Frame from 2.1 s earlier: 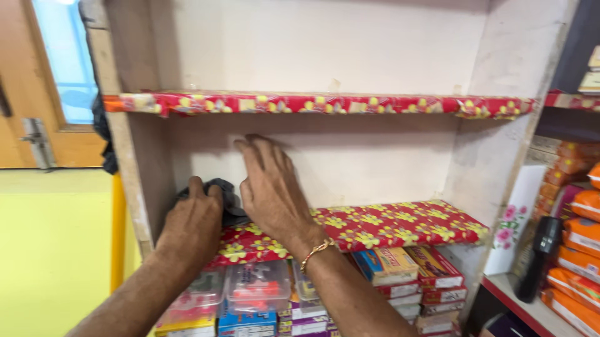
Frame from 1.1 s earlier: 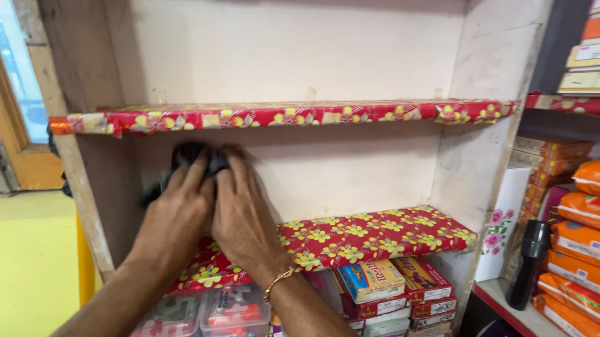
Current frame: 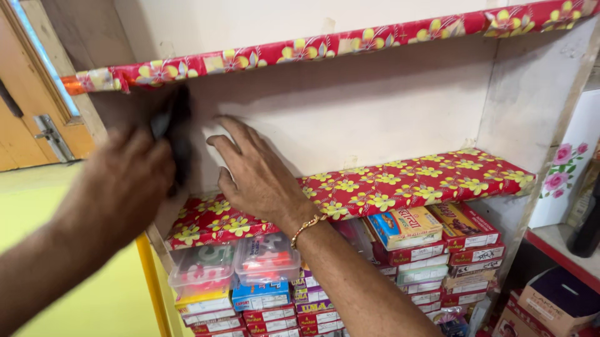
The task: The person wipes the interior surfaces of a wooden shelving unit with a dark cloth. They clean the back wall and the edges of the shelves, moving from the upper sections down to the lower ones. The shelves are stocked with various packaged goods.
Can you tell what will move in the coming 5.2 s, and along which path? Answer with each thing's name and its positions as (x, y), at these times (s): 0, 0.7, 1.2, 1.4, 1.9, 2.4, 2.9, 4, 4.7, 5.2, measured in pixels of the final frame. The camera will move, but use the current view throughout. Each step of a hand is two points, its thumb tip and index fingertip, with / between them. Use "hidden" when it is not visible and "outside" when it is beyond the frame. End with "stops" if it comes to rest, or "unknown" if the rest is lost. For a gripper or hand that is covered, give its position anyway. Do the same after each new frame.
dark grey cloth: (173, 136) (197, 169) (190, 243) (204, 212) (191, 219) (181, 223) (173, 226) (320, 193) (320, 203) (368, 183)
left hand: (151, 187)/(144, 178) (195, 178)/(180, 162) (218, 177)/(218, 176) (258, 163)/(241, 192) (275, 161)/(245, 183) (265, 144)/(234, 175) (244, 148)/(214, 170) (237, 180)/(243, 179) (284, 169)/(286, 158) (323, 167)/(321, 160)
right hand: (224, 171)/(213, 140) (208, 170)/(185, 141) (201, 227)/(215, 231) (204, 220)/(224, 223) (191, 225)/(192, 219) (186, 220)/(185, 210) (165, 254)/(175, 239) (310, 186)/(315, 183) (319, 205)/(316, 189) (365, 186)/(368, 189)

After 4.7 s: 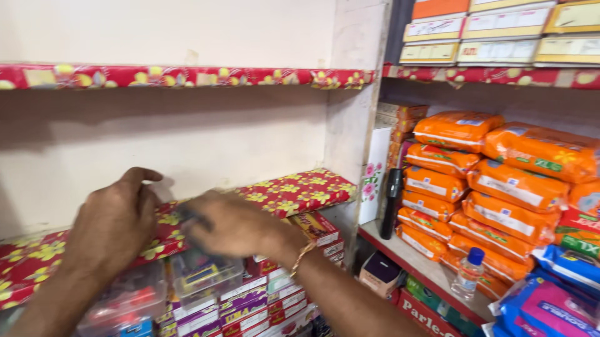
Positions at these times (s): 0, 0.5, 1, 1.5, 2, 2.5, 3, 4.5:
dark grey cloth: (193, 225) (242, 201) (275, 189) (243, 209) (295, 185) (272, 191) (309, 174) (329, 129)
left hand: (150, 193)/(153, 181) (196, 188)/(195, 182) (188, 171)/(199, 202) (218, 184)/(212, 190) (256, 186)/(254, 180) (249, 191)/(249, 192) (261, 193)/(258, 189) (254, 188)/(246, 186)
right hand: (192, 227)/(190, 211) (239, 204)/(243, 206) (272, 184)/(275, 190) (248, 196)/(242, 193) (301, 180)/(298, 181) (274, 186)/(271, 178) (320, 179)/(306, 174) (272, 126)/(273, 103)

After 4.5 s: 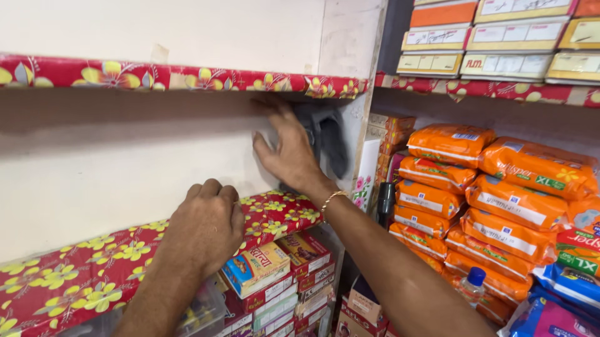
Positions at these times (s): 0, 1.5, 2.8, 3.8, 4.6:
dark grey cloth: (321, 140) (285, 138) (292, 130) (260, 131) (277, 122)
left hand: (236, 207)/(227, 205) (242, 201)/(229, 184) (219, 185)/(217, 155) (220, 188)/(227, 172) (229, 197)/(228, 196)
right hand: (257, 137)/(258, 110) (292, 154)/(292, 130) (289, 130)/(286, 117) (273, 155)/(259, 128) (307, 153)/(284, 123)

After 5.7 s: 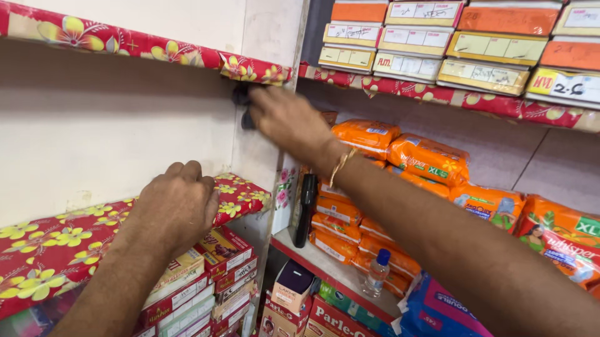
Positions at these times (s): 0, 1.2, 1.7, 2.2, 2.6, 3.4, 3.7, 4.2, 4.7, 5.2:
dark grey cloth: (246, 103) (245, 90) (230, 116) (225, 152) (243, 157) (212, 172) (209, 175) (243, 117) (218, 48) (224, 84)
left hand: (214, 194)/(200, 196) (217, 193)/(203, 177) (214, 203)/(201, 188) (211, 204)/(204, 201) (213, 201)/(205, 192) (188, 203)/(180, 155) (185, 201)/(182, 153) (206, 174)/(228, 133) (46, 89)/outside (41, 104)/(42, 2)
right hand: (270, 127)/(265, 123) (263, 128)/(250, 106) (256, 162)/(249, 149) (237, 180)/(235, 179) (264, 193)/(256, 184) (222, 200)/(218, 196) (224, 203)/(213, 191) (250, 146)/(260, 116) (212, 78)/(217, 34) (262, 69)/(257, 48)

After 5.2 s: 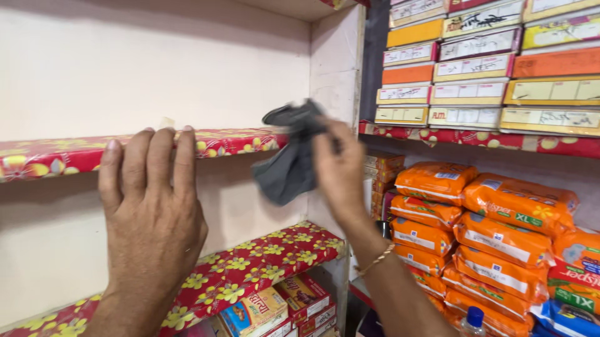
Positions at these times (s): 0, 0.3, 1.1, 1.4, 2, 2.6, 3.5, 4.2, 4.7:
dark grey cloth: (292, 152) (297, 149) (235, 144) (127, 110) (211, 134) (150, 106) outside (150, 38) (10, 35)
left hand: (179, 191)/(182, 131) (174, 191)/(177, 131) (148, 198)/(150, 116) (76, 150)/(60, 81) (122, 114)/(118, 100) (11, 46)/outside outside (115, 109)/(138, 94) (10, 71)/outside
right hand: (322, 135)/(316, 119) (308, 141)/(301, 123) (251, 154)/(247, 115) (81, 193)/(80, 156) (226, 119)/(222, 107) (158, 120)/(181, 140) (132, 80)/(137, 2) (141, 105)/(143, 25) (142, 109)/(118, 79)

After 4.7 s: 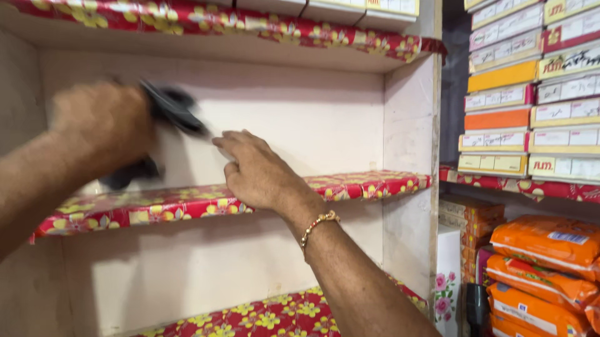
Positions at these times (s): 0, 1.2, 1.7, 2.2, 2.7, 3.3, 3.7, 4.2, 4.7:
dark grey cloth: (159, 117) (232, 130) (267, 113) (357, 122) (367, 99) (317, 101) (353, 121) (344, 132) (357, 132)
left hand: (156, 141)/(126, 112) (254, 118)/(264, 119) (260, 120)/(244, 104) (268, 153)/(261, 140) (269, 161)/(265, 146) (271, 162)/(266, 147) (270, 164)/(264, 156) (268, 173)/(267, 170) (265, 175)/(262, 177)
right hand: (233, 165)/(219, 142) (244, 111)/(250, 94) (278, 129)/(278, 116) (326, 142)/(340, 139) (361, 112)/(356, 105) (323, 105)/(317, 90) (352, 119)/(352, 117) (342, 133)/(341, 119) (356, 149)/(360, 125)

